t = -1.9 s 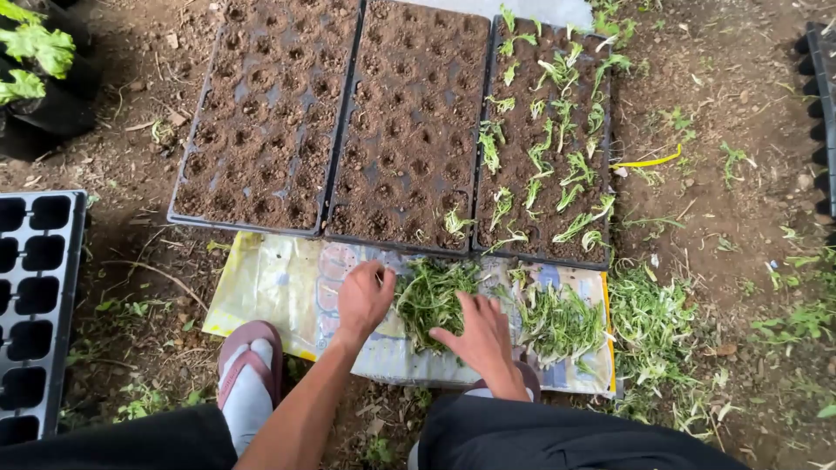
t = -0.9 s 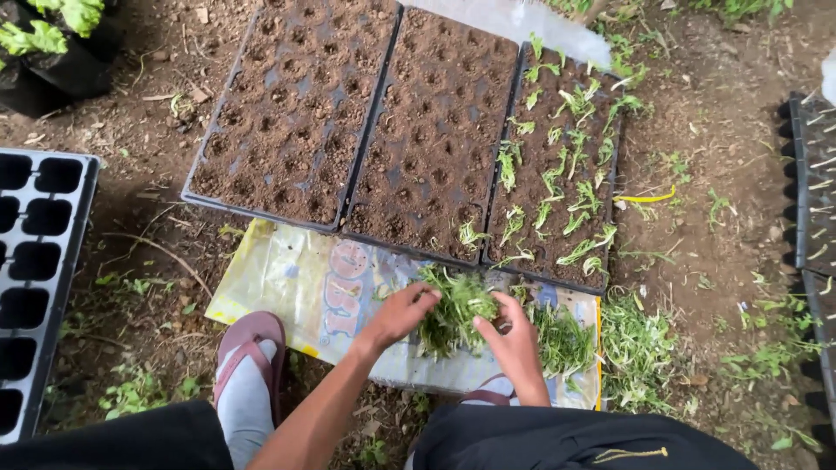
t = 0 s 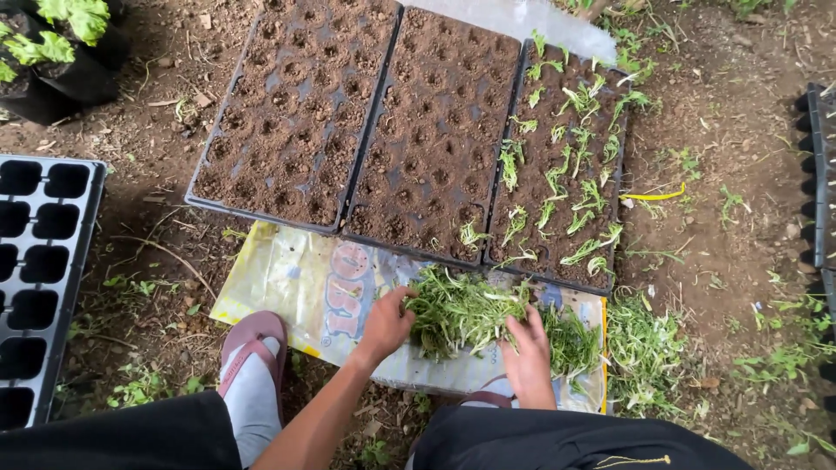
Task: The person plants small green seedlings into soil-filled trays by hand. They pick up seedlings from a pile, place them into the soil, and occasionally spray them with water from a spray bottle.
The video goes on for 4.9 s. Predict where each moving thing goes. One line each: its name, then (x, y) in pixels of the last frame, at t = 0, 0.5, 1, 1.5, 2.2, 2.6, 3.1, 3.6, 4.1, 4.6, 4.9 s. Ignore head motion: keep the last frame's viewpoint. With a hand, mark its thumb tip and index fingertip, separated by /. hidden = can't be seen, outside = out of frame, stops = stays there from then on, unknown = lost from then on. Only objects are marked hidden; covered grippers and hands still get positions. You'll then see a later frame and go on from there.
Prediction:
pile of green seedlings: (464, 313) (468, 312) (420, 317) (415, 314) (416, 319) (406, 320) (390, 303) (397, 313) (391, 305) (385, 303) (382, 309)
small green seedling: hidden hidden hidden hidden (472, 304) (475, 306) (539, 132) (442, 227) (432, 214) stops
left hand: (409, 312)/(418, 294) (434, 277)/(445, 275) (413, 287)/(418, 286) (436, 315)/(408, 306) (435, 325)/(409, 305) (421, 314)/(399, 301) (418, 302)/(400, 296) (391, 308)/(364, 301) (386, 306)/(356, 301) (389, 301)/(361, 296) (384, 304)/(354, 298)
right hand: (507, 325)/(524, 303) (509, 311)/(527, 292) (455, 331)/(467, 306) (452, 326)/(451, 326) (486, 293)/(477, 280) (498, 315)/(489, 307) (547, 167)/(546, 147) (433, 243)/(439, 251) (434, 234)/(436, 238) (431, 235)/(437, 234) (433, 238)/(433, 241)

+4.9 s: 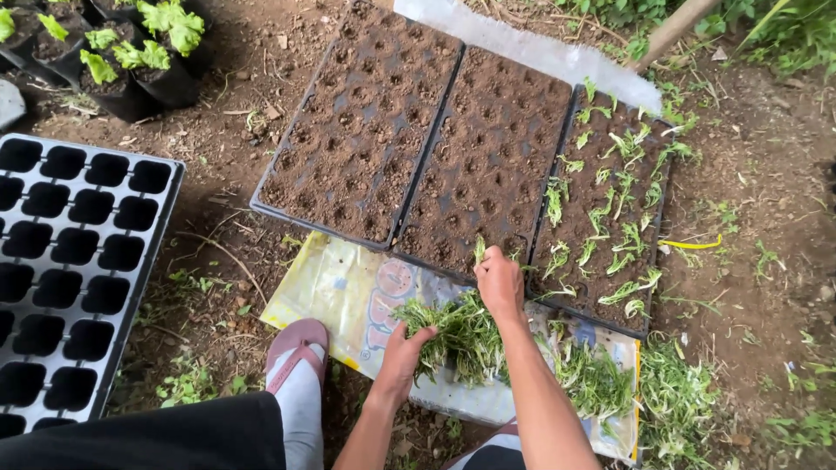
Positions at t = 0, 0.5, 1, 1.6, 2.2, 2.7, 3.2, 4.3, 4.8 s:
small bunch of green seedlings: hidden hidden hidden hidden (411, 314) (408, 303) (409, 297) (384, 301) (385, 301)
small green seedling: hidden hidden hidden hidden hidden (417, 294) (422, 291) (451, 240) (451, 235)
left hand: (437, 328)/(401, 318) (438, 327)/(398, 317) (442, 328)/(401, 318) (443, 310)/(415, 312) (399, 295)/(407, 296) (406, 287)/(380, 293) (406, 299)/(395, 293) (392, 296)/(364, 303) (394, 297)/(366, 304)
right hand: (479, 267)/(480, 270) (480, 269)/(487, 260) (478, 267)/(484, 269) (469, 283)/(472, 281) (414, 319)/(415, 313) (439, 296)/(429, 288) (438, 304)/(435, 295) (450, 255)/(456, 254) (452, 256)/(456, 256)

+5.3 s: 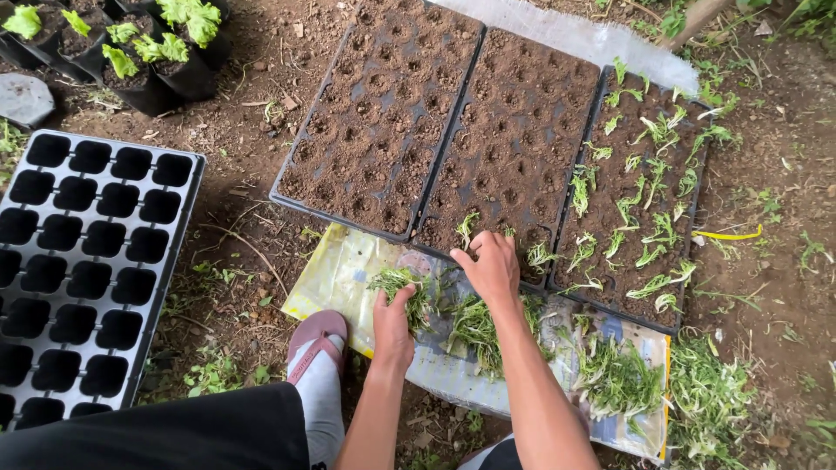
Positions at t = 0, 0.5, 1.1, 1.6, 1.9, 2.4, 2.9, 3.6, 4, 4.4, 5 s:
small bunch of green seedlings: (402, 292) (406, 293) (422, 290) (415, 287) (412, 291) (416, 286) (412, 286) (398, 287) stops
small green seedling: hidden hidden hidden (426, 265) (434, 252) (428, 274) (478, 205) (428, 215) stops
left hand: (410, 289)/(382, 296) (413, 289)/(383, 296) (420, 279)/(390, 283) (423, 283)/(393, 280) (413, 282)/(383, 285) (421, 285)/(410, 279) (418, 281)/(390, 288) (404, 282)/(377, 291) stops
right hand: (453, 255)/(472, 251) (468, 250)/(480, 243) (460, 253)/(464, 255) (437, 279)/(437, 277) (449, 266)/(449, 259) (436, 288)/(435, 283) (474, 241)/(476, 239) (436, 237)/(439, 235) (429, 237)/(439, 232) (427, 238)/(438, 234) (433, 235)/(444, 241)

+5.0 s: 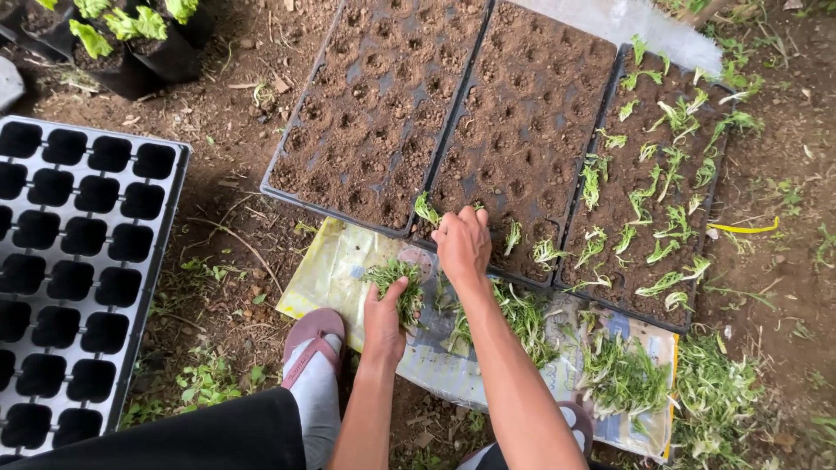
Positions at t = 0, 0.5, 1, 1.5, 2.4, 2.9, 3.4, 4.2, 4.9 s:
small bunch of green seedlings: (396, 286) (407, 286) (425, 296) (460, 314) (427, 298) (436, 314) (444, 319) (432, 315) (434, 316)
left hand: (401, 284)/(376, 288) (411, 283)/(386, 286) (441, 291)/(404, 284) (473, 310)/(441, 300) (439, 297)/(410, 292) (444, 309)/(434, 305) (447, 317)/(436, 319) (451, 311)/(420, 299) (451, 313)/(414, 301)
right hand: (434, 230)/(446, 237) (461, 214)/(468, 219) unknown

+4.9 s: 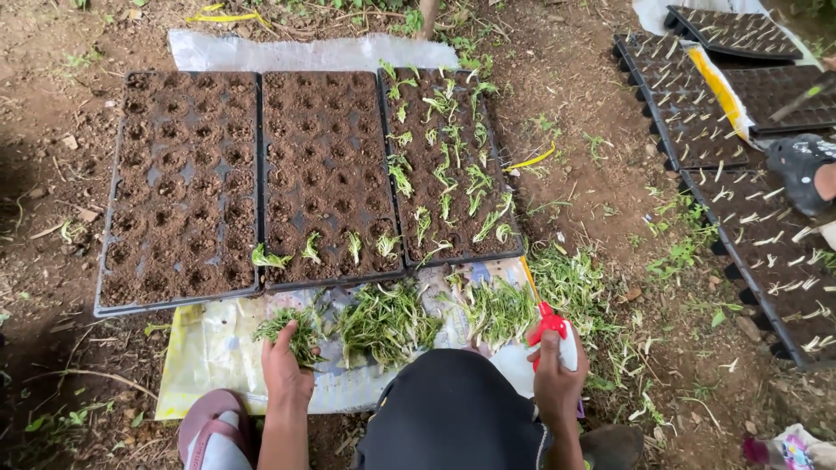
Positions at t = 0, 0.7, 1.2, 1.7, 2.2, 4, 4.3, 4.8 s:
small bunch of green seedlings: (293, 333) (290, 334) (289, 333) (288, 332) (283, 336) stops
white spray bottle with red trigger: (533, 355) (555, 405) (574, 400) (563, 353) (514, 317) (543, 338) (537, 330) (558, 354)
left hand: (299, 321)/(276, 331) (300, 322)/(271, 337) (298, 322)/(271, 337) (297, 323)/(269, 337) (290, 322)/(264, 340) stops
right hand: (551, 330)/(532, 334) (561, 377)/(541, 375) (591, 367)/(573, 369) (584, 319)/(569, 321) (537, 271)/(522, 280) (560, 316)/(547, 322) (566, 301)/(546, 302) (582, 325)/(574, 321)

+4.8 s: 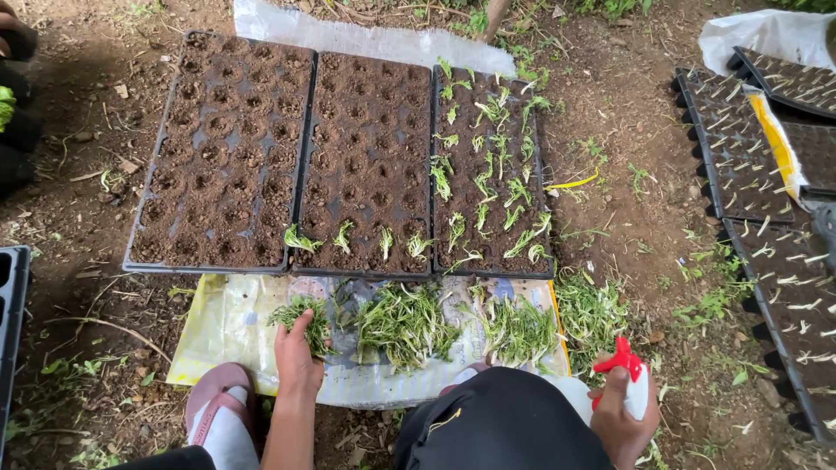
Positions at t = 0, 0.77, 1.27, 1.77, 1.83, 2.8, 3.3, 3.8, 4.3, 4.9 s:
small bunch of green seedlings: (303, 322) (303, 321) (302, 322) (314, 322) (312, 320) (314, 313) (335, 300) (310, 248) (326, 234) (311, 227)
small green seedling: hidden hidden hidden hidden hidden hidden hidden hidden (358, 234) (412, 167)
white spray bottle with red trigger: (598, 392) (595, 400) (606, 409) (621, 468) (615, 456) hidden hidden hidden hidden hidden
left hand: (315, 311)/(282, 325) (314, 312)/(281, 325) (312, 310)/(281, 325) (324, 315)/(294, 322) (322, 315)/(293, 321) (301, 305)/(303, 309) (311, 290)/(324, 290) (303, 242)/(287, 251) (334, 236)/(303, 242) (324, 215)/(286, 224)
right hand: (622, 365)/(612, 358) (600, 389)/(575, 378) (643, 398)/(632, 380) (660, 466)/(653, 442) (655, 458)/(646, 436) unknown

